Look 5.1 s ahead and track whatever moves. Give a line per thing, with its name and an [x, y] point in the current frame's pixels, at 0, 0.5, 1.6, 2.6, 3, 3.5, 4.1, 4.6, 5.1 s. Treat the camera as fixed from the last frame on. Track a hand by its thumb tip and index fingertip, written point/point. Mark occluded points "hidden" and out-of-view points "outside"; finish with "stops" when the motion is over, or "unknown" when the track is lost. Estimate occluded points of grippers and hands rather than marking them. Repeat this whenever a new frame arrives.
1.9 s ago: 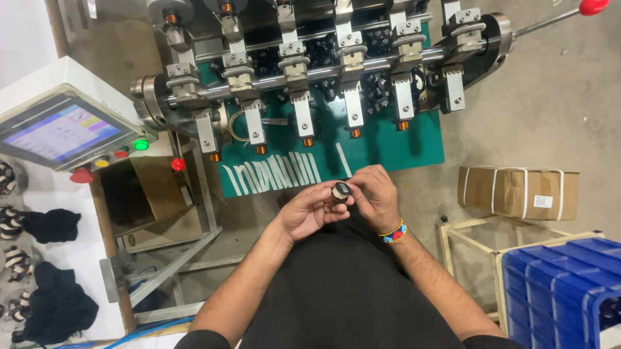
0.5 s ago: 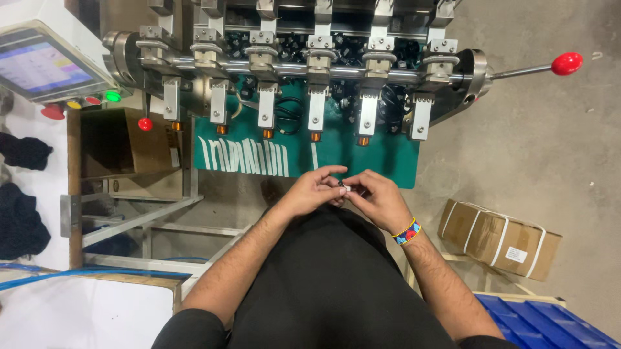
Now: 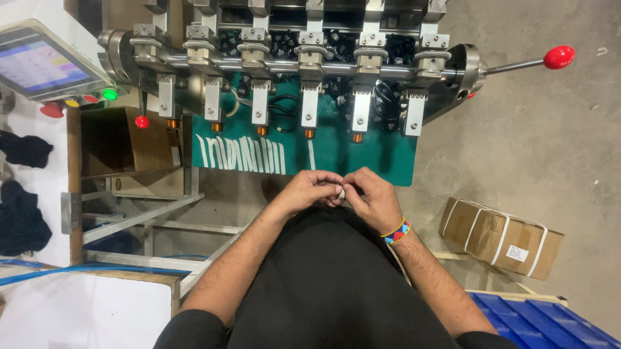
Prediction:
copper coil on black bobbin: [340, 192] [336, 195] [362, 159] stops
copper coil on black bobbin: [357, 138] [357, 138] [357, 138] [276, 168] [305, 164] [301, 169] [256, 169] [52, 206] [34, 216]
left hand: [336, 188]/[343, 183] [331, 192]/[337, 181] [330, 159]/[330, 169] [274, 174]/[287, 163] [298, 168]/[306, 156] [291, 171]/[304, 167] [249, 174]/[260, 165] [58, 196]/[51, 201] [158, 148]/[158, 143]
right hand: [348, 185]/[346, 182] [333, 204]/[335, 190] [359, 166]/[360, 150] [293, 191]/[292, 194] [291, 191]/[291, 195] [298, 199]/[305, 204] [315, 191]/[323, 180] [311, 205]/[311, 193] [309, 209]/[317, 201]

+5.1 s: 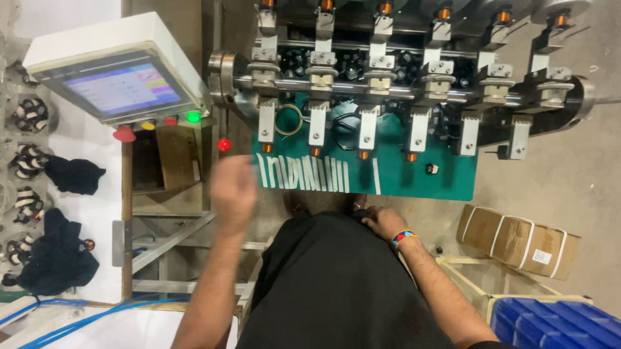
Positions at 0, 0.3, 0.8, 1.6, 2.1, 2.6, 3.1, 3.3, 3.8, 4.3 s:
copper coil on black bobbin: [411, 157] [411, 157] [411, 157] [354, 187] [362, 179] [321, 198] [348, 192] [339, 183] [361, 201] [386, 195]
white tape strip: [346, 176] hidden hidden hidden hidden [343, 177] [358, 206] [351, 198] [368, 194] hidden
left hand: [246, 168]/[245, 162] [408, 142]/[411, 138] [378, 158]/[380, 167] [349, 198]/[359, 181] [359, 186]/[358, 172] [323, 205]/[315, 189] [347, 200]/[353, 181] [343, 192]/[346, 175] [356, 208]/[365, 191] [386, 199]/[385, 192]
right hand: [362, 219]/[367, 211] [373, 212]/[373, 202] [409, 172]/[398, 161] [364, 208]/[355, 218] [359, 210]/[356, 215] [337, 159]/[341, 158] [354, 191]/[357, 176] [354, 209]/[352, 211] [373, 188]/[367, 185] [402, 203]/[399, 191]

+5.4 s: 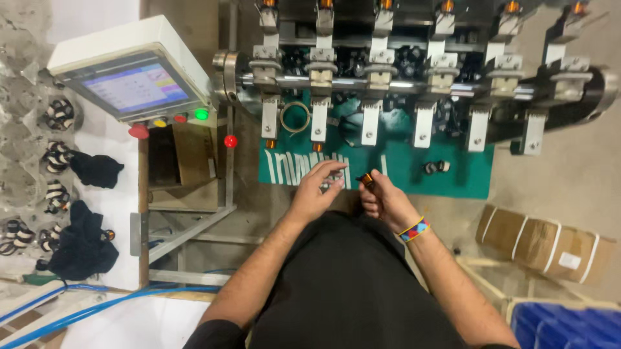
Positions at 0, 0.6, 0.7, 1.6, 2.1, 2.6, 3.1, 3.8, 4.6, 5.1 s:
copper coil on black bobbin: [367, 180] [367, 211] [368, 180] [309, 187] [328, 189] [354, 195] [389, 195] [420, 167] stops
copper coil on black bobbin: [271, 143] [271, 143] [271, 143] [271, 143] [271, 143] [271, 143] [271, 143] [271, 145] [299, 148] [317, 138]
white tape strip: [347, 173] [347, 173] [347, 172] [347, 172] [327, 206] [351, 195] [393, 196] hidden hidden hidden
left hand: [343, 183]/[346, 166] [361, 210]/[365, 200] [366, 191]/[365, 177] [312, 196]/[305, 180] [323, 200]/[329, 176] [343, 192]/[353, 183] [384, 199]/[383, 169] [267, 144]/[279, 145] [310, 144]/[300, 144] [399, 162]/[396, 140]
right hand: [373, 168]/[363, 188] [375, 191]/[375, 193] [375, 194]/[377, 194] [347, 163]/[349, 152] [332, 189]/[334, 173] [366, 198]/[367, 196] [395, 208]/[393, 189] [332, 165]/[323, 158] [316, 144]/[323, 161] [401, 231]/[402, 232]

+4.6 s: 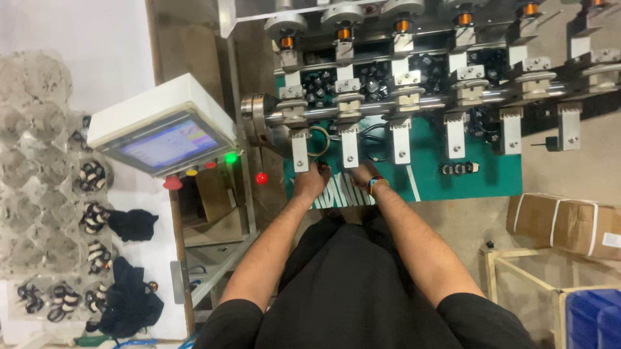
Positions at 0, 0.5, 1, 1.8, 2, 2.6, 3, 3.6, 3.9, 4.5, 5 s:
copper coil on black bobbin: [351, 172] [349, 158] hidden hidden hidden hidden hidden hidden hidden hidden hidden
copper coil on black bobbin: [321, 170] [338, 158] hidden hidden hidden hidden hidden hidden hidden hidden hidden
handful of empty black bobbins: hidden hidden hidden [422, 169] [441, 188] [455, 191] [469, 189] [462, 201] [458, 205] [426, 192] [422, 199]
empty black bobbin: hidden hidden hidden hidden hidden hidden [533, 174] [555, 158] stops
left hand: [331, 164]/[321, 165] [424, 168]/[417, 147] [451, 139]/[434, 118] [416, 143]/[427, 146] [446, 168]/[451, 168] [467, 172]/[468, 178] [483, 172]/[478, 173] [476, 180]/[476, 197] [478, 181]/[474, 205] [438, 187]/[431, 178] [431, 177]/[427, 169]
right hand: [337, 163]/[346, 178] [436, 236]/[437, 237] [491, 239]/[488, 238] [481, 204]/[479, 204] [459, 181]/[453, 174] [485, 187]/[491, 160] [498, 182]/[495, 172] [489, 189]/[474, 176] [481, 195]/[467, 176] [472, 166]/[465, 166] [437, 190]/[431, 178]

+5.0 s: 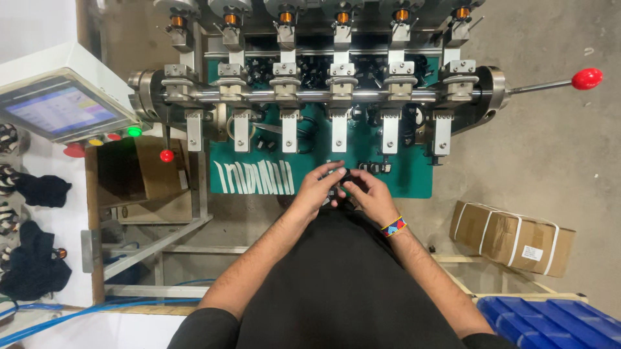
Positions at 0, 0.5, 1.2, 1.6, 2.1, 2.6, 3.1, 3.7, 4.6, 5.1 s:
handful of empty black bobbins: [334, 191] [298, 180] [292, 181] [278, 180] [275, 188] [258, 189] [252, 182] [242, 160] [234, 162] hidden
empty black bobbin: [346, 178] [338, 160] stops
empty black bobbin: hidden hidden [277, 177] [291, 161] stops
empty black bobbin: hidden hidden hidden hidden [264, 182] [257, 160] [259, 159] [259, 159] [259, 159] hidden
left hand: [341, 171]/[344, 164] [309, 179]/[297, 166] [290, 187]/[291, 168] [285, 181]/[287, 171] [266, 175]/[278, 172] [251, 181]/[261, 176] [236, 174]/[247, 174] [202, 164]/[223, 166] [186, 126]/[203, 135] [175, 133]/[191, 141]
right hand: [348, 184]/[347, 173] [347, 163]/[346, 158] [309, 179]/[300, 180] [315, 169]/[311, 167] [308, 169]/[303, 166] [272, 166]/[269, 163] [278, 162]/[264, 167] [233, 167]/[235, 163] [414, 108]/[430, 82] unknown

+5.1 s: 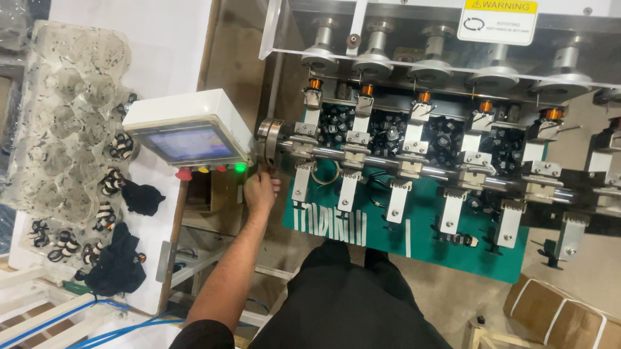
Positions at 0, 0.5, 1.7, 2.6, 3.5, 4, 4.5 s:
copper coil on black bobbin: hidden hidden hidden hidden [348, 253] [383, 252] [400, 229]
left hand: [265, 165]/[275, 173] [263, 162]/[282, 169] [238, 227]/[234, 225] [128, 248]/[124, 248] [336, 254]/[340, 234] [377, 254]/[387, 244] [402, 242]/[397, 218]

